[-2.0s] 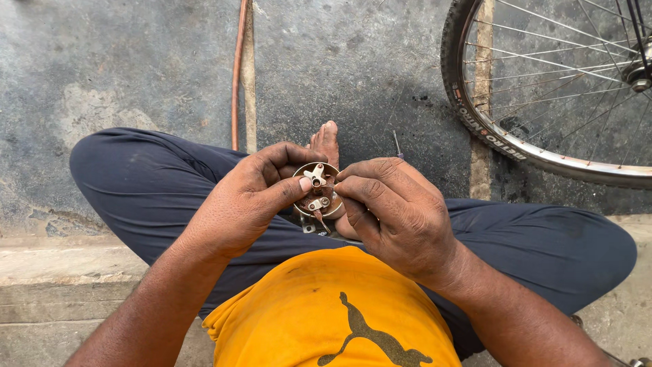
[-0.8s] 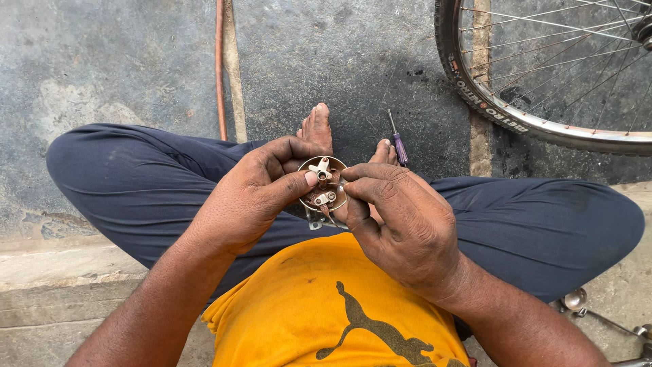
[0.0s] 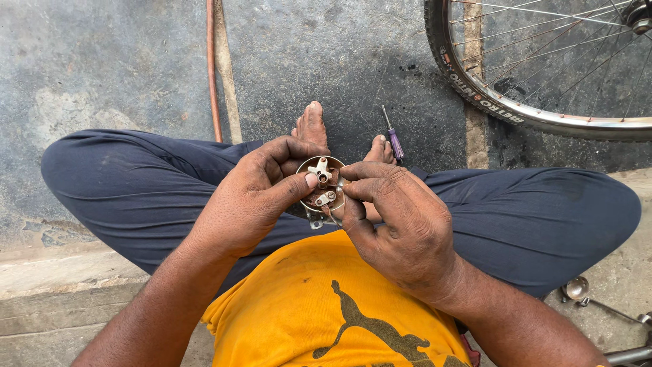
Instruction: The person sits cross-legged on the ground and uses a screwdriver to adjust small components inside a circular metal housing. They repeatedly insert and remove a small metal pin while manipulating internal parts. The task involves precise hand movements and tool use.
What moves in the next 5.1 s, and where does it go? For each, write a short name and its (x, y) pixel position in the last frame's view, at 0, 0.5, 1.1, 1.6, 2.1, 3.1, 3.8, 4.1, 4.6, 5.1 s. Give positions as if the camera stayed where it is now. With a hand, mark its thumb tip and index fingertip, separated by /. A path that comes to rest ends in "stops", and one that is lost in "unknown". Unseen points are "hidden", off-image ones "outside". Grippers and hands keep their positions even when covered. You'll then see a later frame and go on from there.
circular metal bell housing: (323, 185) (325, 185) (329, 184) (329, 187) (330, 186) (332, 187) (335, 187) (337, 189) (352, 192) (346, 179)
small metal pin: (335, 186) (339, 184) (345, 184) (343, 186) (344, 183) (345, 184) (349, 183) (351, 184) (367, 183) (357, 170)
left hand: (317, 177)/(322, 156) (319, 176)/(323, 158) (322, 176)/(327, 157) (322, 177)/(329, 160) (324, 176)/(331, 160) (327, 177)/(336, 161) (327, 174)/(341, 164) (327, 177)/(341, 166) (345, 175)/(362, 166) (340, 165)/(355, 155)
right hand: (338, 201)/(347, 189) (341, 201)/(352, 187) (344, 197)/(356, 185) (350, 199)/(358, 188) (351, 198)/(358, 187) (352, 198)/(358, 186) (357, 197)/(363, 185) (357, 195)/(361, 185) (374, 196)/(379, 185) (365, 177)/(371, 169)

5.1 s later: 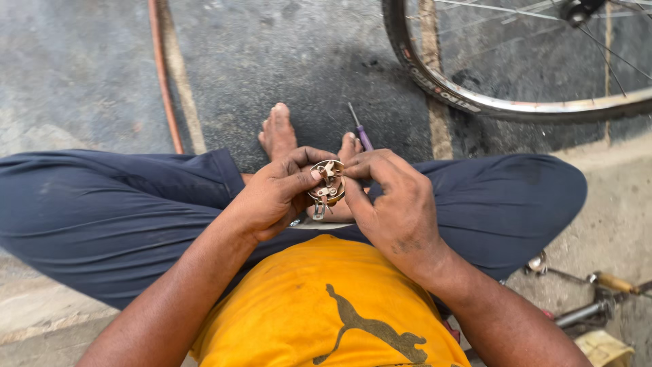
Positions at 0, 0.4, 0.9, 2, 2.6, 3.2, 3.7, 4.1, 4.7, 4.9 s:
circular metal bell housing: (326, 181) (298, 172) (301, 169) (302, 169) (303, 170) (305, 172) (305, 172) (307, 173) (307, 176) (308, 180)
small metal pin: (339, 172) (301, 161) (309, 157) (315, 162) (311, 163) (313, 166) stops
left hand: (320, 169)/(332, 158) (287, 160)/(300, 151) (289, 160)/(302, 148) (291, 160)/(303, 145) (294, 162)/(305, 149) (298, 166)/(309, 151) (298, 164)/(311, 152) (297, 164)/(311, 153) (298, 167)/(314, 157) (300, 171)/(318, 158)
right hand: (348, 178)/(353, 170) (308, 168)/(310, 161) (320, 159)/(322, 154) (319, 161)/(323, 160) (317, 170)/(319, 163) (320, 172)/(320, 165) (316, 171)/(319, 165) (319, 173)/(321, 168) stops

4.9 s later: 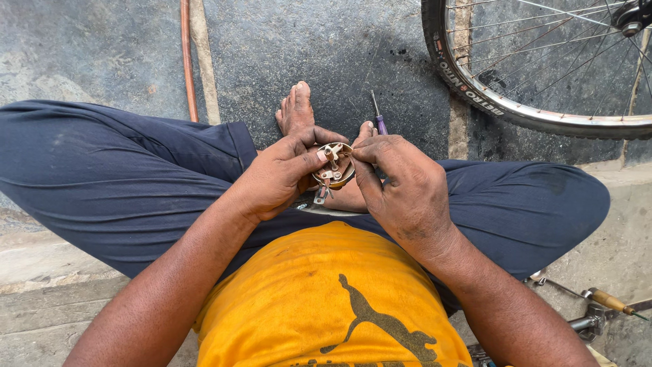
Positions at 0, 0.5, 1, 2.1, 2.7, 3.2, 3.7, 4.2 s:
circular metal bell housing: (333, 164) (334, 167) (338, 170) (342, 166) (339, 164) (352, 152) (333, 145) (349, 139)
small metal pin: (346, 153) (349, 156) (354, 159) (361, 152) (362, 151) (361, 148) stops
left hand: (327, 154)/(345, 142) (327, 158)/(344, 147) (330, 160)/(345, 148) (334, 157)/(347, 144) (331, 153)/(346, 141) (341, 144)/(348, 117) (323, 137)/(328, 115) (340, 139)/(344, 109)
right hand: (354, 161)/(359, 153) (355, 161)/(360, 156) (364, 159)/(366, 153) (369, 150)/(374, 152) (366, 153)/(369, 150) (379, 142)/(382, 138) (367, 144)/(353, 138) (353, 154)/(338, 140)

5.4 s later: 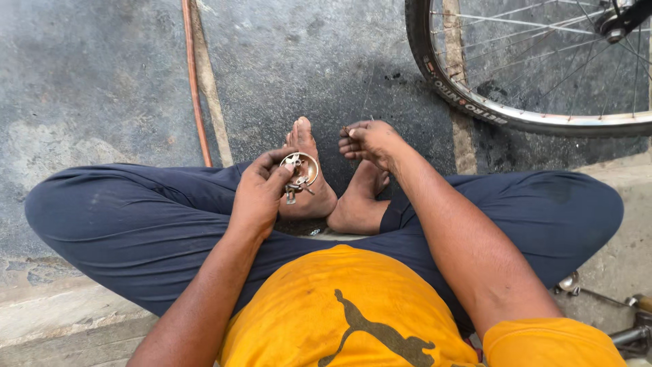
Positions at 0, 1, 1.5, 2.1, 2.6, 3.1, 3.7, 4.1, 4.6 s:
circular metal bell housing: (298, 171) (297, 198) (314, 212) (323, 221) (326, 225) (329, 228) (330, 230) (331, 227) (296, 220)
left hand: (290, 166)/(294, 152) (285, 190)/(294, 180) (305, 204)/(314, 193) (316, 216)/(322, 196) (323, 222)/(328, 205) (326, 224)/(334, 206) (327, 227)/(336, 211) (323, 226)/(334, 206) (288, 218)/(297, 197)
right hand: (351, 131)/(343, 134) (324, 130)/(321, 124) (336, 205)/(333, 198) (333, 226)/(335, 214) (336, 228)/(337, 218) (334, 233)/(339, 221) (337, 235)/(341, 226) (377, 159)/(377, 153) (379, 122)/(370, 119)

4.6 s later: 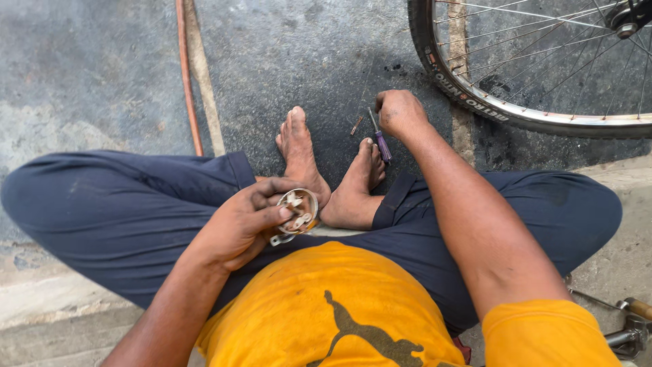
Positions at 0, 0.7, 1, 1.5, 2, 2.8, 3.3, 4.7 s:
circular metal bell housing: (297, 211) (276, 197) (276, 196) (298, 214) (313, 217) (312, 210) (313, 213) (318, 220)
small metal pin: (356, 125) (327, 108) (314, 100) (316, 193) (336, 215) (337, 212) (327, 211) (337, 216)
left hand: (289, 208)/(300, 187) (266, 194)/(279, 172) (262, 193)/(278, 169) (290, 214)/(298, 183) (306, 222)/(311, 190) (303, 205)/(305, 180) (307, 209)/(308, 184) (313, 215)/(317, 193)
right hand: (386, 112)/(377, 109) (357, 132)/(353, 118) (327, 97)/(328, 90) (337, 198)/(337, 192) (351, 219)/(358, 211) (347, 214)/(348, 207) (340, 220)/(344, 210) (343, 224)/(348, 215)

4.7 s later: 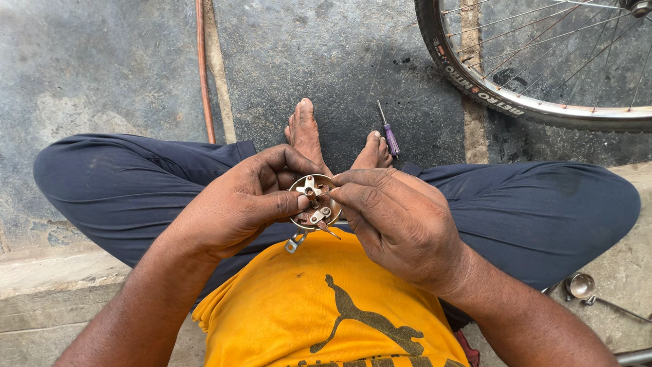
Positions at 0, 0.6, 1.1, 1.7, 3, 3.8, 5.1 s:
circular metal bell housing: (315, 202) (318, 206) (316, 209) (326, 212) (323, 199) (313, 193) (318, 206)
small metal pin: (325, 194) (331, 196) (327, 201) (340, 201) hidden hidden (336, 206)
left hand: (309, 196)/(316, 176) (307, 194)/(320, 178) (307, 196)/(320, 182) (318, 201)/(331, 190) (316, 194)/(315, 178) (305, 185)/(310, 174) (311, 194)/(319, 178)
right hand: (334, 204)/(337, 193) (351, 209)/(342, 194) (344, 212)/(338, 198) (361, 213)/(352, 199) (355, 196)/(352, 184) (344, 189)/(343, 176) (346, 212)/(346, 203)

